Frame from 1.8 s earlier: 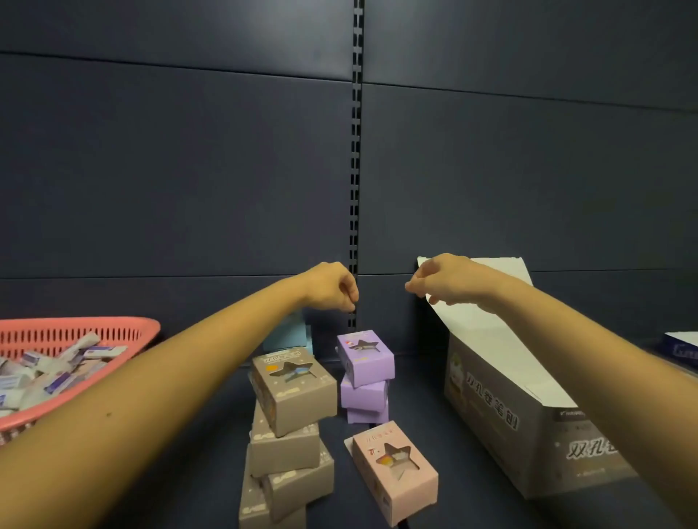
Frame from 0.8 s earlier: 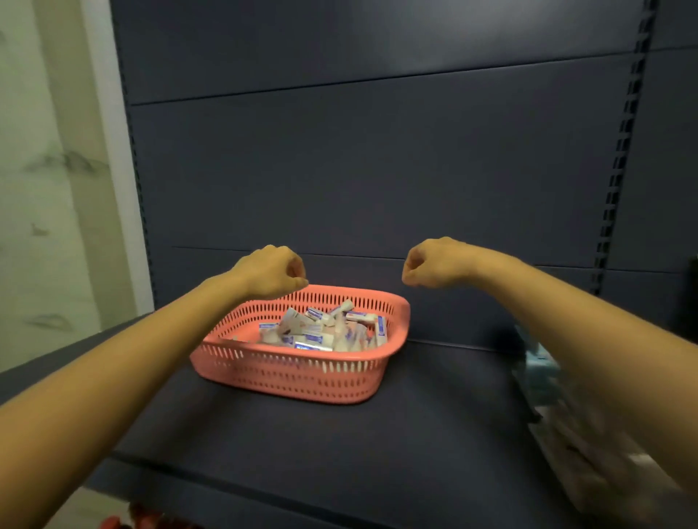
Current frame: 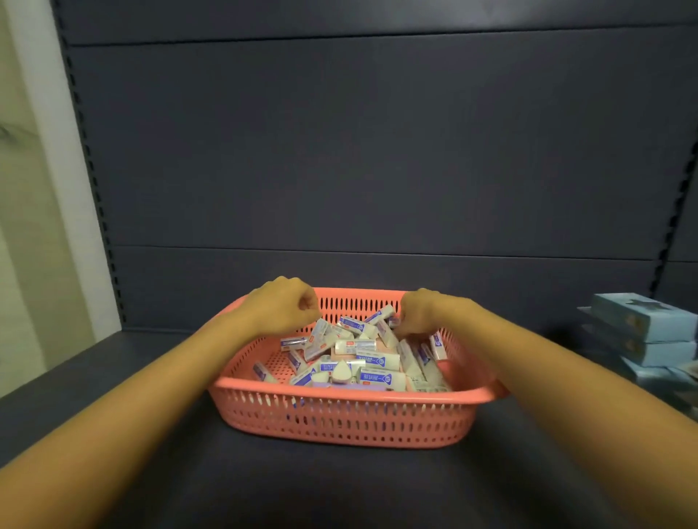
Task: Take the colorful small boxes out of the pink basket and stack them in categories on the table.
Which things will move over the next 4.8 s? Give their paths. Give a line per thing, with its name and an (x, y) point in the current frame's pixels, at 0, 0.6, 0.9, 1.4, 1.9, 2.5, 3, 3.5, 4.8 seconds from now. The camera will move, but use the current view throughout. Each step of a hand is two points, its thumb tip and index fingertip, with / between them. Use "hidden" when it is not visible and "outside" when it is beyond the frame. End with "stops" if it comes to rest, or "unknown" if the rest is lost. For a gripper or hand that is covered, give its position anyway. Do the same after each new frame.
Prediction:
pink box with star window: hidden hidden (380, 307) (415, 306) (428, 299) (442, 275) outside outside outside
pink box with star window: hidden hidden hidden hidden (359, 344) (364, 293) (661, 277) outside outside
left hand: (320, 310)/(316, 315) (307, 312)/(305, 317) (327, 344)/(326, 351) (379, 379)/(349, 362) (371, 358)/(342, 304) (357, 288)/(346, 262) (652, 289)/(649, 251) outside outside
right hand: (396, 331)/(413, 332) (354, 340)/(367, 345) (359, 291)/(388, 298) (398, 292)/(426, 296) (411, 286)/(438, 290) (428, 258)/(452, 258) outside outside outside

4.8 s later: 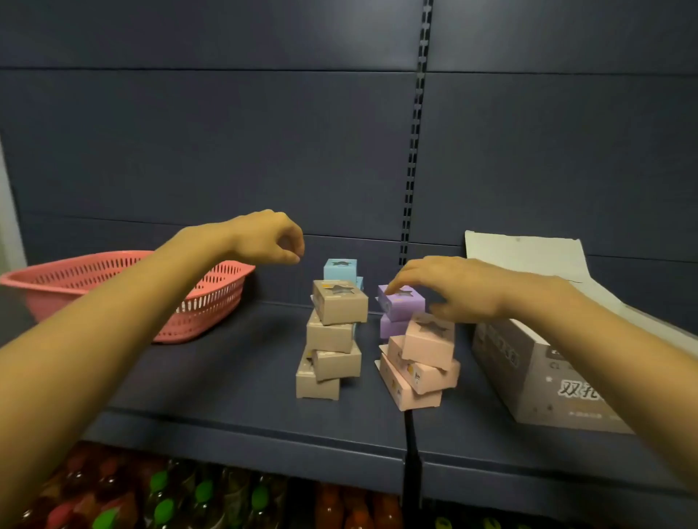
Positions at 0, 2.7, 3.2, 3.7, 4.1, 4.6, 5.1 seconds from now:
pink box with star window: hidden (184, 263) (195, 245) (341, 233) (436, 245) (477, 265) (453, 292)
purple box with star window: hidden (125, 276) (145, 234) (256, 227) (355, 245) (396, 284) (400, 278)
left hand: (299, 257)/(302, 255) (97, 278)/(122, 271) (137, 238)/(133, 224) (268, 221)/(266, 214) (372, 224)/(362, 247) (422, 271)/(397, 270) (417, 246)/(387, 260)
right hand: (414, 307)/(380, 290) (170, 256)/(173, 258) (188, 232)/(184, 237) (325, 206)/(328, 216) (420, 221)/(423, 228) (462, 239)/(463, 245) (440, 257)/(442, 269)

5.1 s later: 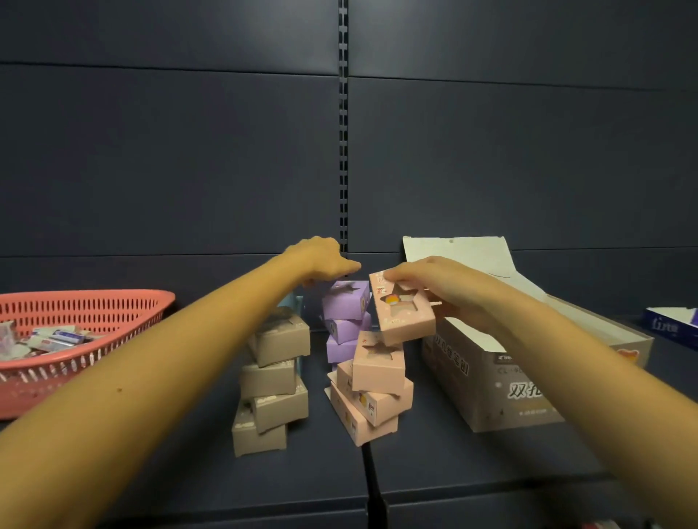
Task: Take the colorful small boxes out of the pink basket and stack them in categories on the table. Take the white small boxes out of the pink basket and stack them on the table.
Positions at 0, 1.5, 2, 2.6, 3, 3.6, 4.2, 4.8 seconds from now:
bunch of small white boxes: hidden hidden hidden hidden hidden hidden (44, 337) (64, 348)
bunch of small white boxes: hidden hidden hidden hidden hidden (97, 345) (113, 332) (105, 312)
left hand: (360, 260)/(329, 278) (25, 284)/(7, 290) outside outside outside (28, 318)/(15, 314) (36, 343)/(65, 326) (48, 358)/(81, 337)
right hand: (384, 272)/(387, 284) (156, 278)/(171, 277) (24, 316)/(47, 320) (75, 334)/(97, 323) (83, 333)/(104, 339) (83, 359)/(107, 354) (104, 344)/(122, 340) (94, 329)/(105, 315)

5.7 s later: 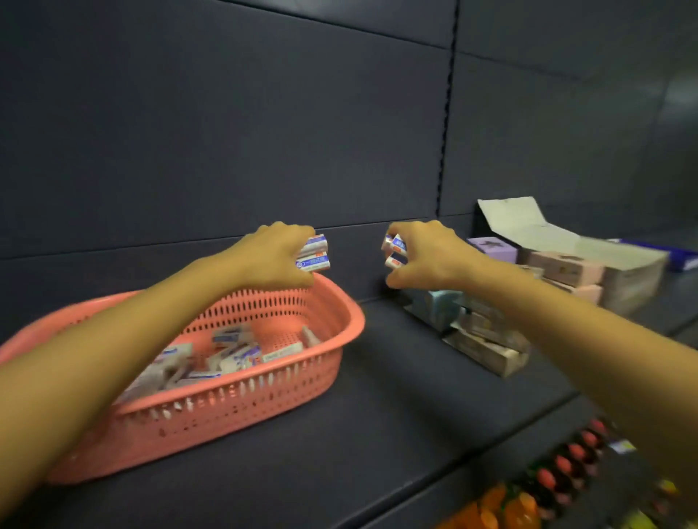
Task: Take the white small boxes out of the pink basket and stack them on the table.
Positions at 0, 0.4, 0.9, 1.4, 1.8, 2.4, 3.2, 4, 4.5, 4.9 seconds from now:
bunch of small white boxes: (312, 254) (550, 265) outside outside (691, 230) (622, 254) (617, 261) hidden hidden hidden
bunch of small white boxes: (395, 251) (639, 270) outside outside outside (641, 247) (636, 258) hidden hidden hidden
left hand: (313, 277)/(304, 257) (528, 286)/(525, 263) outside outside (677, 245)/(664, 229) (615, 266)/(596, 255) (613, 218)/(596, 213) (662, 299)/(621, 286) (584, 470)/(511, 444) (289, 403)/(238, 386)
right hand: (387, 273)/(385, 252) (622, 291)/(610, 260) outside outside outside (650, 257)/(631, 245) (621, 236)/(598, 226) (637, 243)/(605, 235) (516, 289)/(470, 284) (335, 292)/(297, 293)

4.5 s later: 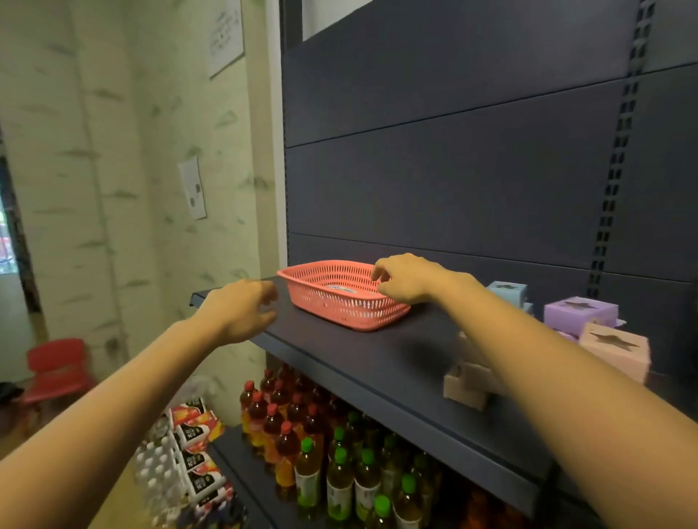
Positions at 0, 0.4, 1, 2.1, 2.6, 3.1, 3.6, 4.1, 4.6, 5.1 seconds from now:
bunch of small white boxes: hidden hidden hidden (327, 282) (330, 284) (333, 284) (336, 284) (387, 256) (588, 336) outside
bunch of small white boxes: hidden hidden hidden (345, 287) (363, 274) (365, 275) (371, 270) (443, 277) outside hidden
left hand: (278, 305)/(278, 291) (285, 275)/(286, 268) (311, 281)/(320, 271) (325, 294)/(335, 294) (340, 287)/(341, 292) unknown
right hand: (380, 284)/(369, 274) (356, 269)/(349, 266) (353, 279)/(355, 276) (342, 293)/(349, 291) (361, 283)/(364, 279) (361, 285)/(364, 281) (368, 277)/(370, 274) (428, 286)/(441, 278) outside unknown

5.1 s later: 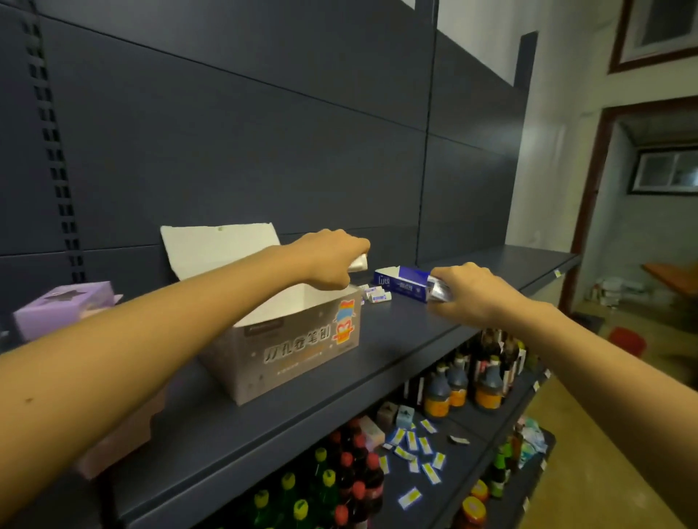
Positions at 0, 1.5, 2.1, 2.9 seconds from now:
bunch of small white boxes: (358, 263) (382, 290) (391, 303) hidden
bunch of small white boxes: (440, 289) (394, 290) (394, 290) hidden
left hand: (343, 272)/(357, 256) (366, 303)/(359, 290) (356, 246)/(339, 236) outside
right hand: (426, 301)/(432, 292) (391, 273)/(378, 265) (368, 252)/(353, 245) outside

